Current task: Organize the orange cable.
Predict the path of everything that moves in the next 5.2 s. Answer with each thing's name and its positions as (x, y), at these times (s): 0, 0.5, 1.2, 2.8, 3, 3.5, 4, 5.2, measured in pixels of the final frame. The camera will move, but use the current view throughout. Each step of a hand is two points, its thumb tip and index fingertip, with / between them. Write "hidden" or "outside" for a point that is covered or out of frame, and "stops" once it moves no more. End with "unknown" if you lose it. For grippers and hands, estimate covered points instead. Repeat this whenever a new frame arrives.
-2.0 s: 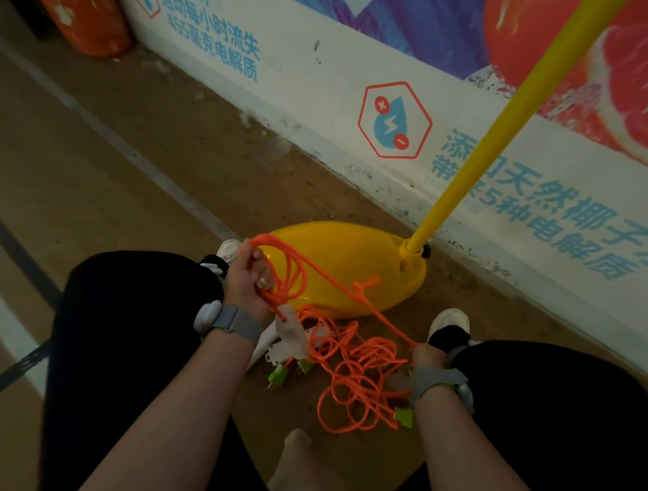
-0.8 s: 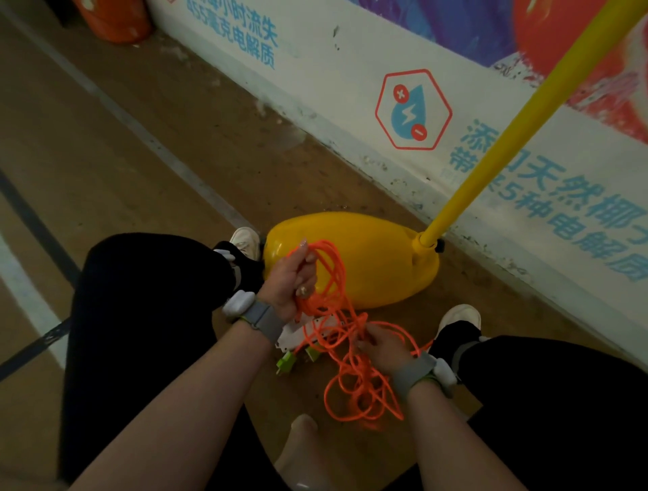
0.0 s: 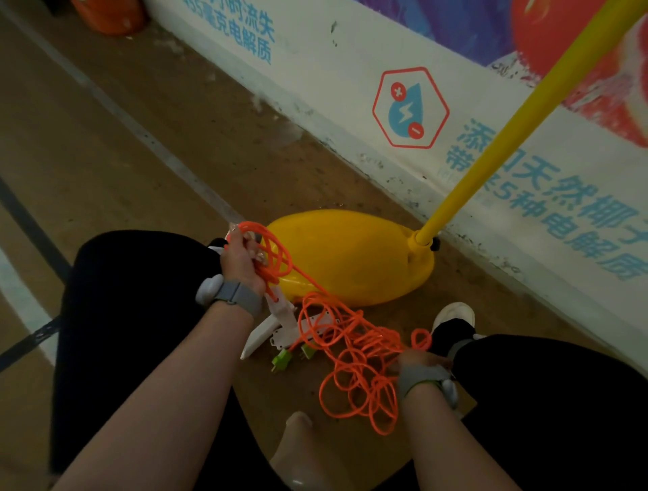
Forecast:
orange extension cable with white socket: (275, 263) (337, 312) (313, 300) (317, 326) (322, 328) (331, 327) (332, 319) (297, 274)
left hand: (236, 225)/(251, 239) (344, 294)/(347, 313) (317, 287)/(311, 299) (332, 303)/(318, 309) (348, 299)/(329, 312) (355, 292)/(338, 306) (341, 278)/(344, 294) (273, 232)/(277, 243)
right hand: (406, 354)/(421, 348) (364, 303)/(358, 312) (368, 300)/(369, 313) (409, 326)/(426, 326) (363, 292)/(368, 273) (349, 286)/(327, 303) (354, 277)/(335, 289) (334, 324)/(342, 343)

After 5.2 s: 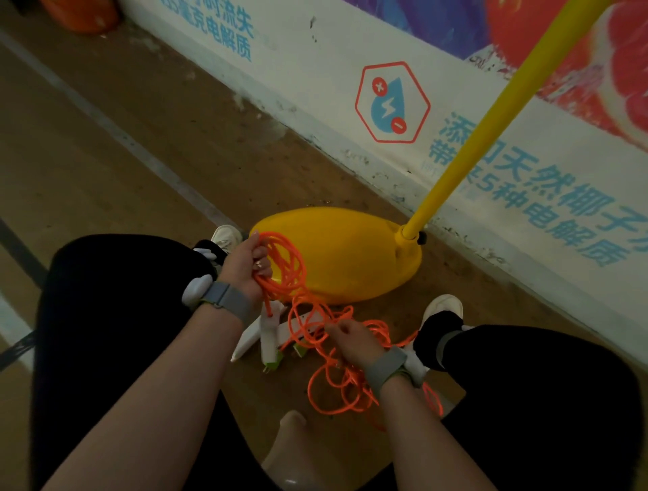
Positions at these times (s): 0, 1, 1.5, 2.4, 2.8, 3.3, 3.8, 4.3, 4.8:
orange extension cable with white socket: (286, 273) (321, 343) (326, 357) (321, 294) (287, 274) (296, 269) (329, 347) (339, 313) (278, 267)
left hand: (259, 233)/(263, 243) (336, 284)/(347, 317) (346, 345)/(346, 342) (319, 262)/(320, 269) (265, 241)/(265, 251) (313, 267)/(309, 260) (358, 304)/(351, 326) (335, 287)/(323, 299) (261, 242)/(256, 250)
right hand: (324, 323)/(333, 341) (312, 332)/(342, 303) (351, 292)/(367, 312) (379, 284)/(371, 301) (346, 313)/(351, 342) (295, 321)/(300, 332) (339, 289)/(361, 303) (359, 279)/(350, 311) (336, 330)/(345, 347)

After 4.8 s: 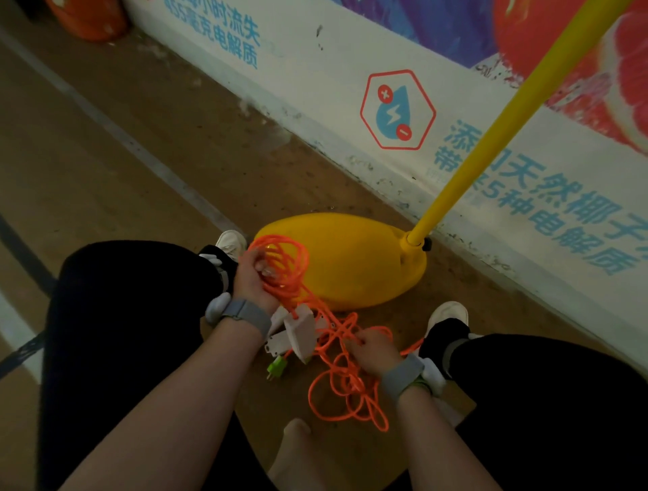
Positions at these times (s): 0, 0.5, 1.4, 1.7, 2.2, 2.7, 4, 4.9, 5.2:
orange extension cable with white socket: (285, 273) (308, 284) (316, 302) (331, 305) (332, 310) (330, 305) (332, 297) (334, 301) (352, 309)
left hand: (268, 248)/(263, 257) (317, 265)/(317, 289) (304, 273)/(309, 287) (322, 284)/(314, 302) (324, 281)/(320, 296) (331, 285)/(322, 301) (310, 250)/(326, 282) (325, 259)/(325, 283) (351, 281)/(343, 294)
right hand: (342, 337)/(351, 355) (309, 319)/(311, 329) (373, 291)/(373, 312) (369, 288)/(368, 282) (351, 290)/(352, 293) (339, 298)/(345, 294) (342, 341)/(337, 329) (351, 317)/(342, 305) (382, 311)/(368, 297)

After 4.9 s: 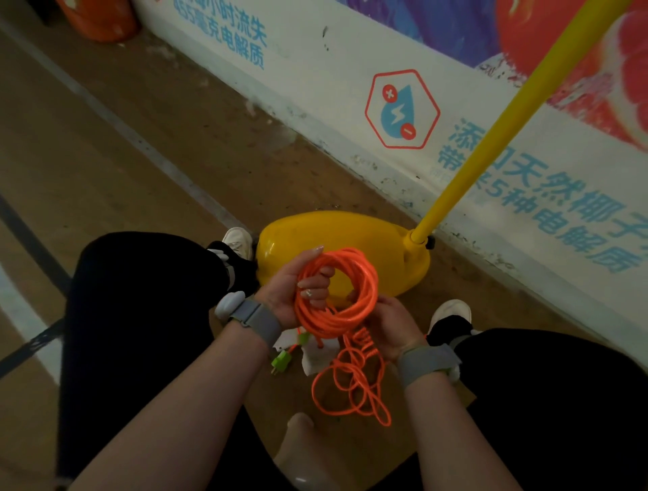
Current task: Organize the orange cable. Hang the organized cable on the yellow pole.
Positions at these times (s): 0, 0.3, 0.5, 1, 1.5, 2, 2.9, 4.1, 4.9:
orange extension cable with white socket: (338, 293) (356, 300) (351, 292) (353, 275) (372, 243) (517, 8) hidden hidden hidden
left hand: (330, 251)/(330, 275) (356, 270)/(348, 285) (346, 258)/(342, 277) (361, 238)/(353, 262) (381, 210)/(371, 226) outside unknown
right hand: (355, 309)/(346, 298) (385, 305)/(372, 291) (377, 302)/(362, 286) (398, 244)/(383, 271) (416, 215)/(403, 237) outside unknown

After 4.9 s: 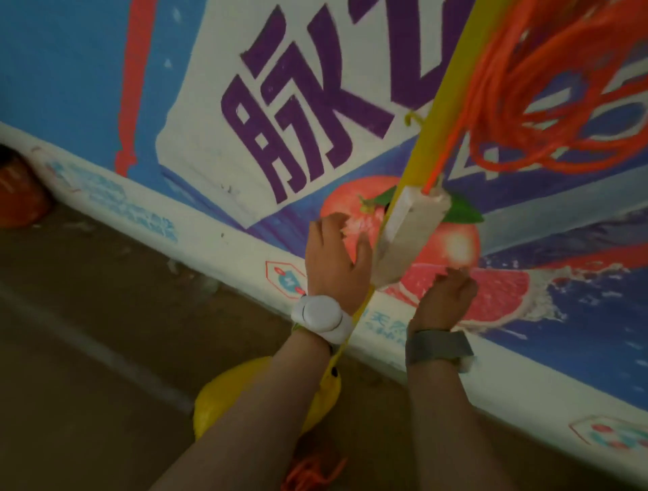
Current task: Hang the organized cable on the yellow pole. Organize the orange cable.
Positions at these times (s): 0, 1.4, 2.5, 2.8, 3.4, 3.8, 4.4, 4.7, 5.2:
orange extension cable with white socket: (310, 473) outside (278, 483) outside outside outside outside outside outside
left hand: (365, 231)/(351, 218) outside (228, 486)/(232, 469) (237, 482)/(246, 471) (239, 468)/(248, 447) (255, 478)/(246, 460) (258, 485)/(249, 465) (256, 485)/(250, 473) (246, 488)/(245, 483)
right hand: (462, 268)/(447, 268) (273, 490)/(274, 488) (246, 469)/(256, 476) outside/(268, 489) (271, 456)/(273, 485) (284, 444)/(291, 474) (286, 462)/(285, 467) (266, 474)/(277, 462) (252, 489)/(255, 490)

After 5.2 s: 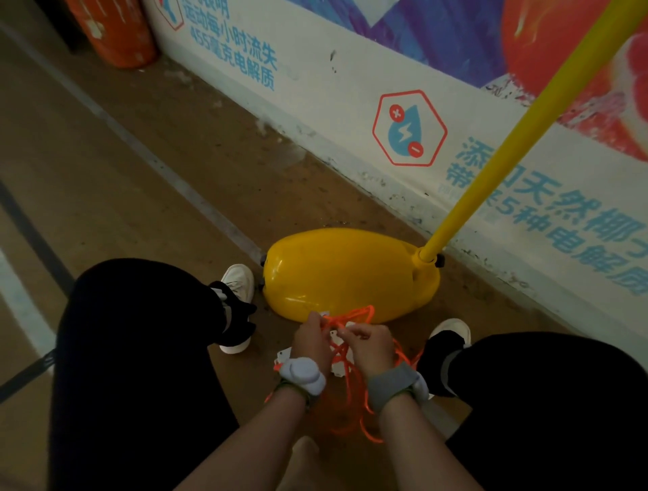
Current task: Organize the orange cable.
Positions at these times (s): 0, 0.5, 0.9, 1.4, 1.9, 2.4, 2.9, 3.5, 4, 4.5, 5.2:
orange extension cable with white socket: (344, 359) (345, 365) (338, 371) (335, 369) (345, 345) (335, 338) (343, 339) (340, 342) (334, 342) (335, 340) (346, 344)
left hand: (325, 327)/(323, 324) (319, 326)/(315, 326) (306, 335)/(286, 325) (301, 322)/(296, 321) (302, 332)/(304, 329) (318, 313)/(330, 317) (331, 341)/(335, 333) (326, 336)/(336, 331) (311, 334)/(319, 341) (279, 341)/(284, 334) (321, 317)/(328, 322)
right hand: (334, 329)/(336, 334) (350, 313)/(347, 337) (340, 329)/(329, 340) (341, 320)/(342, 343) (395, 323)/(390, 324) (374, 303)/(359, 310) (376, 307)/(372, 311) (383, 300)/(375, 303) (367, 324)/(362, 305) (385, 319)/(384, 307) (389, 294)/(377, 301)

